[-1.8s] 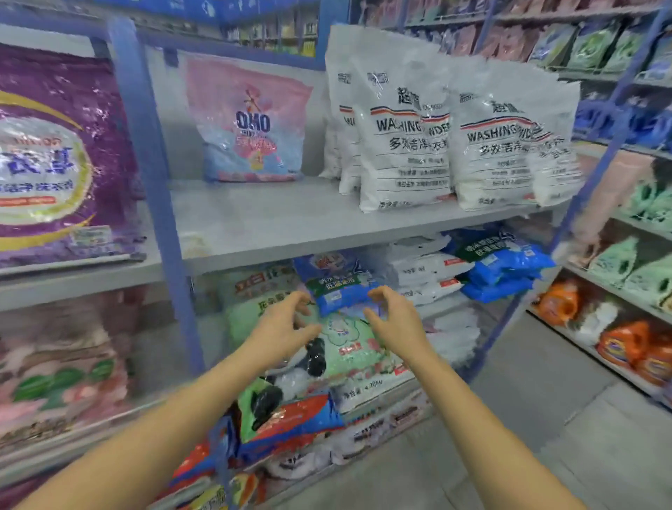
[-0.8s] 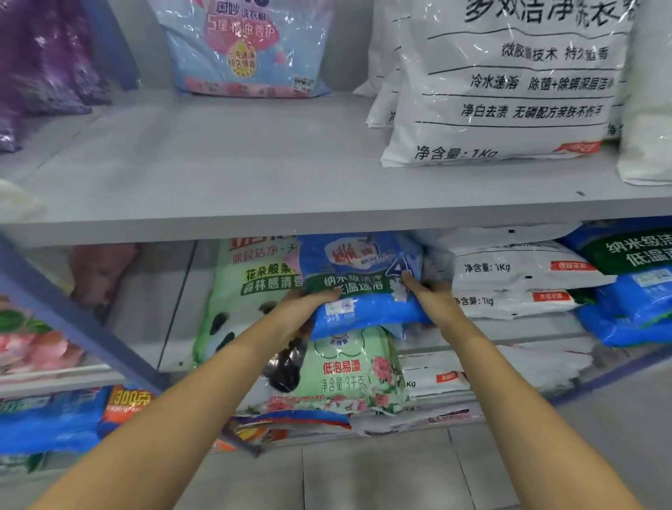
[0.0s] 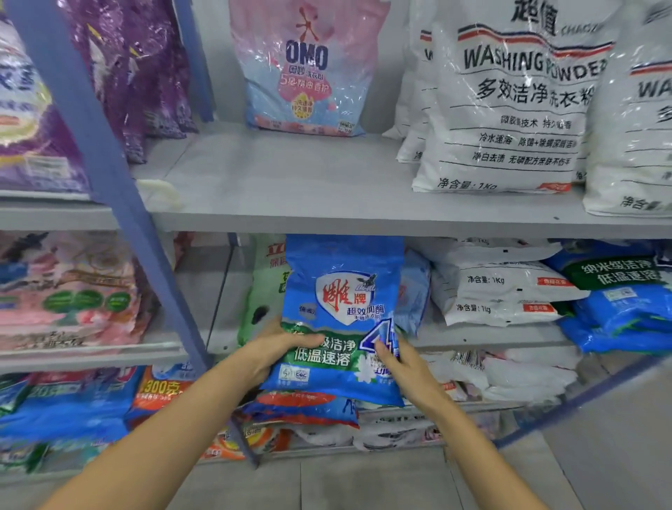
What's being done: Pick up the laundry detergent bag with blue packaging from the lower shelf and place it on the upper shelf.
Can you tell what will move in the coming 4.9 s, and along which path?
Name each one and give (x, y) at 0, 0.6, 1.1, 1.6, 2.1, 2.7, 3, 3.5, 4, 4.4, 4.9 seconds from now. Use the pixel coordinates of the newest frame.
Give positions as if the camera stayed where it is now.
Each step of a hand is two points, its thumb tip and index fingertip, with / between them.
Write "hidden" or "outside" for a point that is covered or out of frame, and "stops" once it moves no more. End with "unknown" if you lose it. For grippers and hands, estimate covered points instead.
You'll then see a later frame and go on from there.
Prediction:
blue Diao detergent bag: (338, 321) (163, 427) outside outside outside outside outside outside outside stops
left hand: (321, 345)/(311, 323) (42, 503)/(105, 424) outside outside outside outside outside outside outside outside (196, 427)/(222, 377)
right hand: (374, 339)/(367, 334) (256, 309)/(261, 303) outside unknown

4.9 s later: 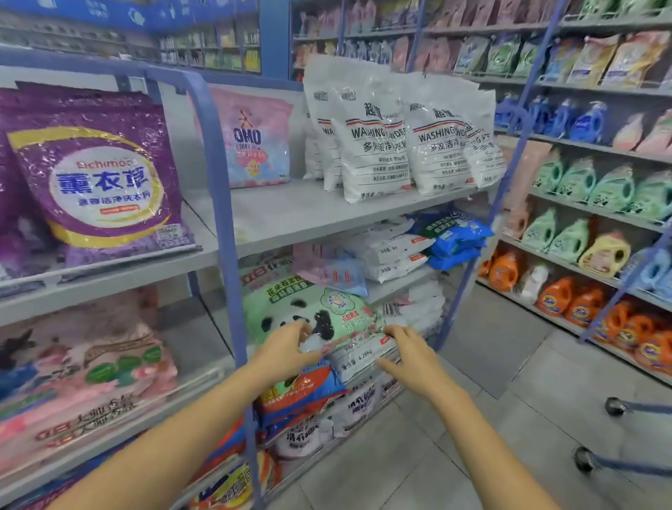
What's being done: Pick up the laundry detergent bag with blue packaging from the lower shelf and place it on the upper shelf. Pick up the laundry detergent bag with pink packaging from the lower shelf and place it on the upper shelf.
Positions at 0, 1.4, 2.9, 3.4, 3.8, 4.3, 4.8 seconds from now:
pink OMO detergent bag: (331, 268) (360, 250) (306, 329) outside outside hidden hidden
left hand: (322, 348)/(312, 327) (348, 247)/(355, 251) (315, 374)/(270, 375) outside unknown
right hand: (372, 355)/(382, 324) (360, 281)/(350, 270) (318, 299)/(303, 310) (76, 425)/(44, 456) outside outside unknown

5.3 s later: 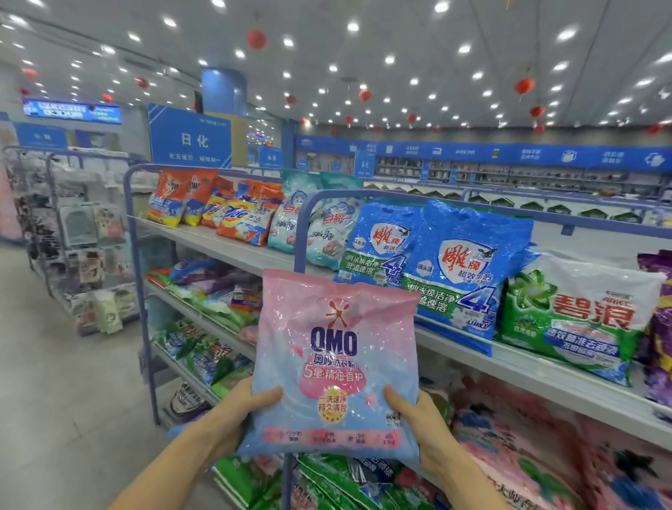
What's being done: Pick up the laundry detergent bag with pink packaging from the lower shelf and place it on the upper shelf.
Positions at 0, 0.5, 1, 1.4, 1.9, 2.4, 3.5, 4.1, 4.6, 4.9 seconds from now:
pink OMO detergent bag: (334, 366) (444, 406) outside hidden hidden outside outside outside stops
left hand: (296, 418)/(308, 388) (405, 469)/(412, 425) outside unknown
right hand: (378, 392)/(373, 383) (491, 507)/(480, 464) outside unknown

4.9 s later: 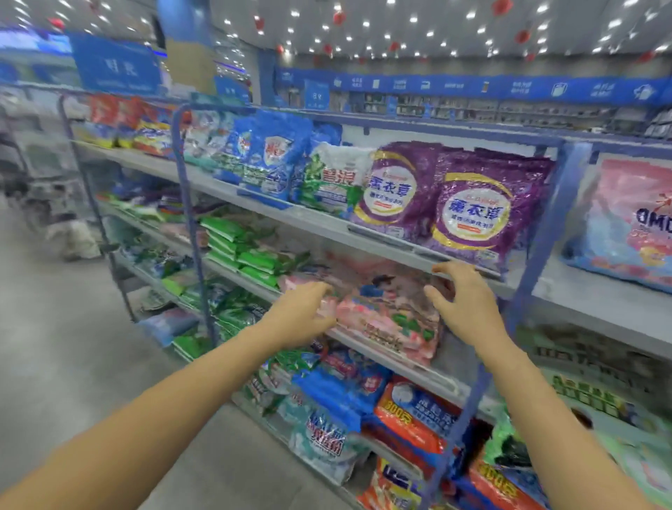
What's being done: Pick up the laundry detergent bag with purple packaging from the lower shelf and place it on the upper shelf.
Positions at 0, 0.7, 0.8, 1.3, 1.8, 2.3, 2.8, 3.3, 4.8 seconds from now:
purple lavender detergent bag: hidden (178, 203) (178, 203) (178, 203) (178, 203) (178, 203) (173, 201) (128, 195) (283, 194)
left hand: (339, 314)/(333, 286) (99, 284)/(92, 264) (94, 267)/(87, 249) (128, 234)/(125, 224) (112, 215)/(116, 206) (132, 201)/(136, 193) (132, 197)/(140, 192) (120, 197)/(136, 196) (264, 196)/(276, 190)
right hand: (424, 283)/(429, 265) (179, 272)/(189, 255) (166, 262)/(176, 246) (159, 247)/(168, 238) (139, 226)/(153, 221) (175, 203)/(179, 209) (179, 196)/(187, 200) (138, 195)/(140, 196) (259, 228)/(282, 220)

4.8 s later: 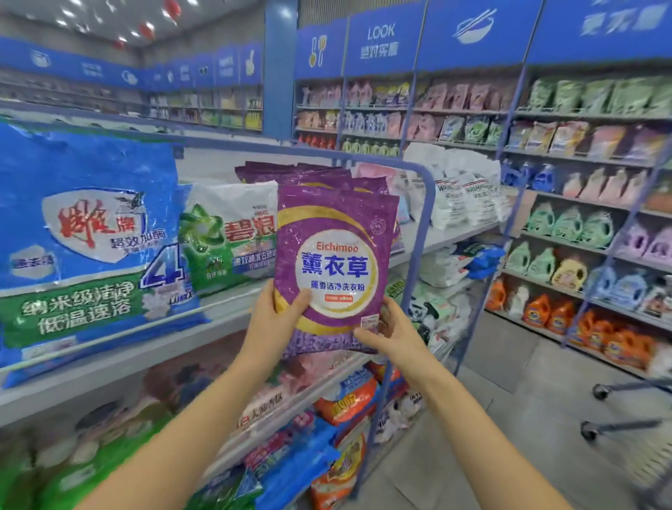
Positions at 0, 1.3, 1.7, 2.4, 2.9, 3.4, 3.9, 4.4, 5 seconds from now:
purple lavender detergent bag: (334, 268) (339, 208) (359, 199) (379, 202) (380, 209) (383, 214) (388, 212) (383, 213) (377, 216)
left hand: (309, 287)/(299, 272) (335, 246)/(316, 232) (362, 243)/(340, 232) (378, 226)/(358, 206) (379, 242)/(363, 217) (379, 243)/(364, 234) (381, 241)/(361, 206) (378, 242)/(362, 240) (413, 271)/(403, 252)
right hand: (352, 327)/(362, 296) (354, 240)/(354, 220) (379, 233)/(377, 211) (391, 226)/(391, 208) (391, 240)/(393, 214) (397, 225)/(392, 222) (401, 188)/(411, 177) (368, 172)/(366, 167) (403, 178)/(393, 182)

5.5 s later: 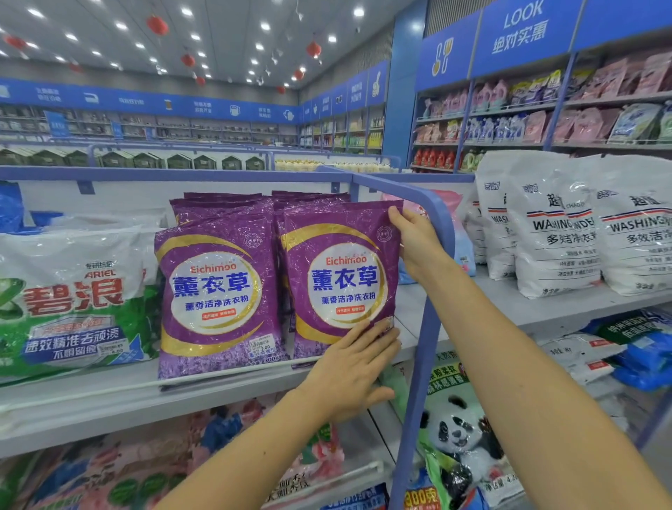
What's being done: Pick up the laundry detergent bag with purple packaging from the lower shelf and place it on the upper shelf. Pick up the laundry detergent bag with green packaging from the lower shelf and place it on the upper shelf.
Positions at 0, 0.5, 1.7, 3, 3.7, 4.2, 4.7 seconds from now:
purple lavender detergent bag: (340, 279) (350, 276) hidden hidden (312, 283) stops
left hand: (394, 388)/(389, 344) (339, 390)/(338, 345) unknown
right hand: (388, 210)/(375, 212) (376, 285)/(386, 264) unknown

